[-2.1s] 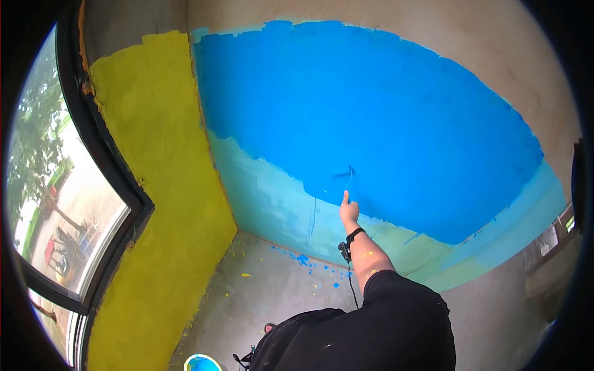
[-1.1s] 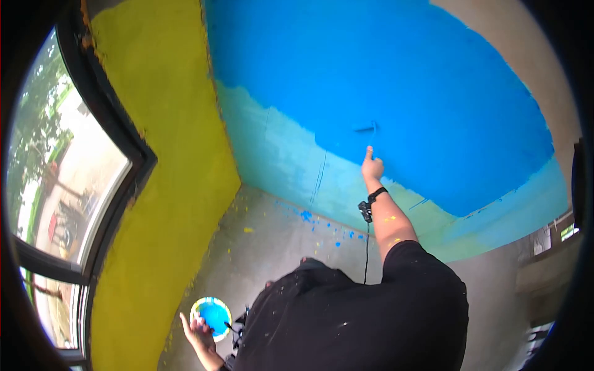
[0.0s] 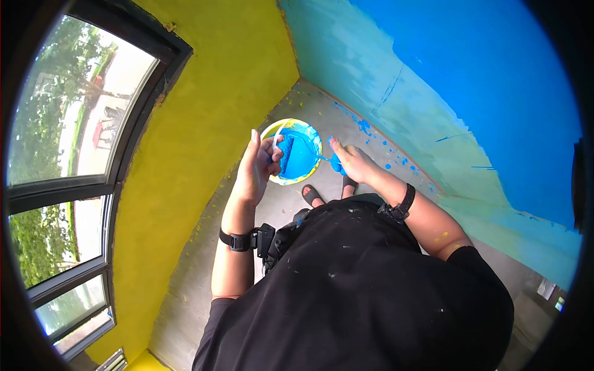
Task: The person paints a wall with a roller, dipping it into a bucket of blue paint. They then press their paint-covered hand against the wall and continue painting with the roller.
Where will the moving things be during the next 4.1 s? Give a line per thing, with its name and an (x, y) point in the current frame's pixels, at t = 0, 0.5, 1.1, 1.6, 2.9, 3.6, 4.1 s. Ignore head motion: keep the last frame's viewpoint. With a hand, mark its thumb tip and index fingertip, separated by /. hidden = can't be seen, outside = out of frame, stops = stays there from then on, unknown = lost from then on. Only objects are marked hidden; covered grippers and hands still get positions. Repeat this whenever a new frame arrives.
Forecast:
small blue paint roller: (295, 153) (307, 159) (315, 158) (316, 154) (316, 154) (316, 154) (311, 155)
small yellow-rimmed bucket of blue paint: (291, 151) (292, 160) (303, 157) stops
right hand: (331, 139)/(342, 170) (353, 135)/(360, 152) (455, 116)/(401, 100) (391, 148)/(405, 113) (495, 151)/(469, 150) (499, 165)/(488, 163) (500, 126)/(452, 88)

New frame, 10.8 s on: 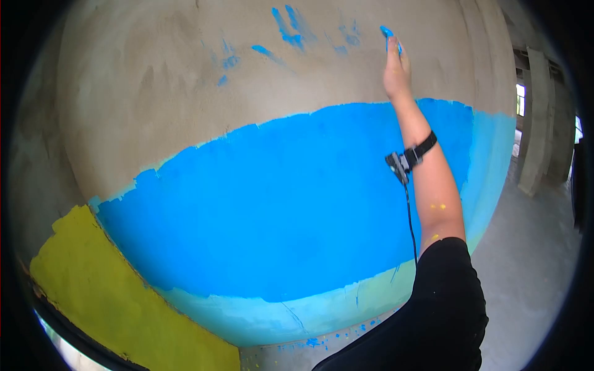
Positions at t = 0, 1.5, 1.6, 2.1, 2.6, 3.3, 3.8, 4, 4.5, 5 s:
small blue paint roller: hidden outside outside outside (259, 358) (264, 295) (272, 298) (245, 298) (203, 299) (271, 293)
small yellow-rimmed bucket of blue paint: hidden outside outside outside outside (230, 314) (221, 357) outside outside outside

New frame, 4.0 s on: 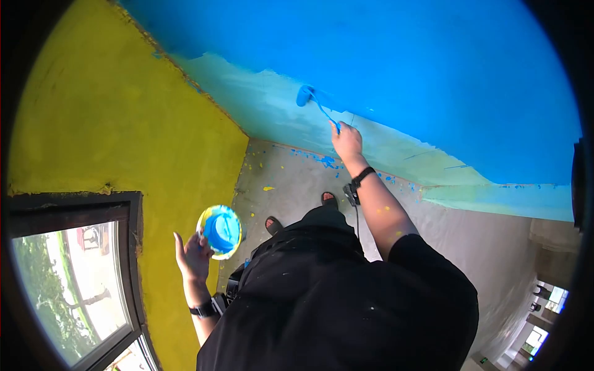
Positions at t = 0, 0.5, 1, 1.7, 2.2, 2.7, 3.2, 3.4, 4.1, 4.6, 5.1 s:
small blue paint roller: (305, 95) (242, 81) (345, 103) (190, 67) (221, 71) (174, 62) (191, 73) (174, 72) (192, 77) (259, 90) (223, 80)
small yellow-rimmed bucket of blue paint: (220, 232) (182, 277) (196, 253) (179, 276) (187, 298) (173, 278) (182, 288) (183, 288) (189, 287) (185, 281) (193, 288)
left hand: (172, 233)/(204, 229) (153, 281)/(174, 276) (155, 258)/(179, 256) (152, 290)/(171, 279) (163, 313)/(180, 303) (153, 298)/(169, 286) (159, 301)/(175, 292) (162, 303)/(177, 294) (164, 304)/(181, 295) (160, 296)/(178, 288) (165, 304)/(183, 295)
right hand: (331, 123)/(338, 130) (274, 96)/(288, 100) (364, 136)/(370, 146) (217, 80)/(231, 86) (247, 92)/(256, 96) (196, 69)/(211, 72) (212, 82)/(229, 86) (199, 77)/(217, 78) (214, 87)/(232, 91) (279, 111)/(286, 119) (246, 94)/(257, 98)

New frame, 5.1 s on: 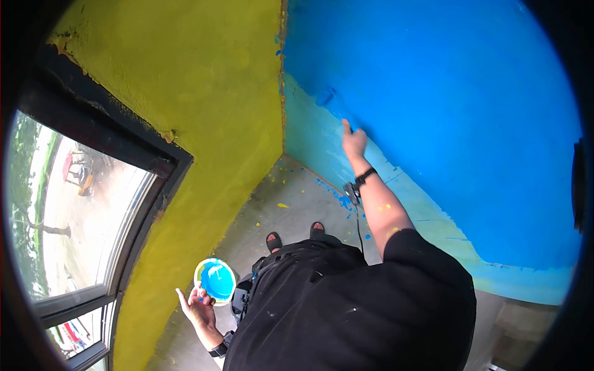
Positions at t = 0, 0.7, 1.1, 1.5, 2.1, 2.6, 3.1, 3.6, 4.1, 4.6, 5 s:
small blue paint roller: (326, 96) (284, 82) (321, 109) (385, 152) (441, 194) (423, 145) (463, 216) (475, 239) (480, 249) (486, 263) (491, 274)
small yellow-rimmed bucket of blue paint: (215, 281) (214, 287) (220, 286) (228, 261) (302, 249) (307, 261) (325, 254) (389, 256) (395, 278) (381, 311) (418, 318)
left hand: (175, 289)/(199, 284) (175, 309)/(199, 298) (177, 296)/(204, 291) (180, 264)/(209, 265) (254, 237)/(279, 247) (266, 246)/(288, 257) (300, 230)/(309, 244) (396, 231)/(383, 248) (407, 264)/(392, 276) (389, 303)/(382, 308) (441, 311)/(428, 311)
right hand: (343, 120)/(346, 126) (303, 96)/(312, 108) (337, 130)/(342, 143) (398, 176)/(397, 195) (443, 217)/(437, 231) (432, 172)/(432, 172) (463, 237)/(456, 249) (471, 258)/(460, 267) (469, 257)/(459, 260) (478, 270)/(471, 270) (483, 279)/(476, 280)

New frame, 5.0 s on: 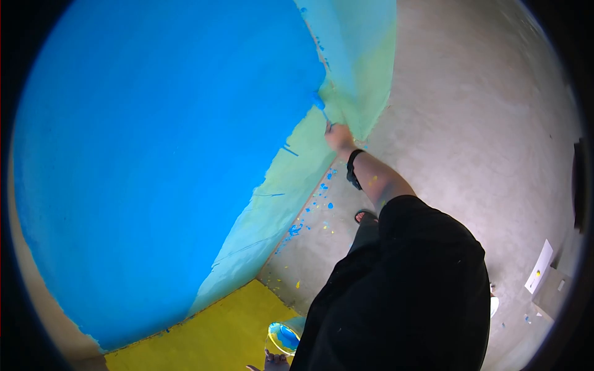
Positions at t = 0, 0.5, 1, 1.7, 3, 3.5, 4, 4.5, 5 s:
small blue paint roller: (318, 101) (329, 86) (329, 84) (317, 90) (275, 107) (262, 114) (269, 97) (266, 168) (271, 204)
small yellow-rimmed bucket of blue paint: (285, 338) (283, 304) (289, 313) (283, 333) (290, 345) (288, 336) (287, 335) (296, 337) (294, 336)
left hand: (243, 357)/(265, 344) (239, 343)/(263, 326) (238, 344)/(263, 328) (225, 348)/(245, 335) (257, 366)/(275, 355) (252, 358)/(271, 346) (263, 362)/(276, 345) (278, 360)/(290, 348) (278, 356)/(290, 346)
right hand: (326, 124)/(330, 136) (338, 107)/(342, 120) (334, 109)/(337, 123) (325, 114)/(330, 127) (290, 128)/(302, 143) (289, 138)/(302, 150) (296, 110)/(322, 111) (294, 171)/(311, 178) (300, 207)/(314, 213)

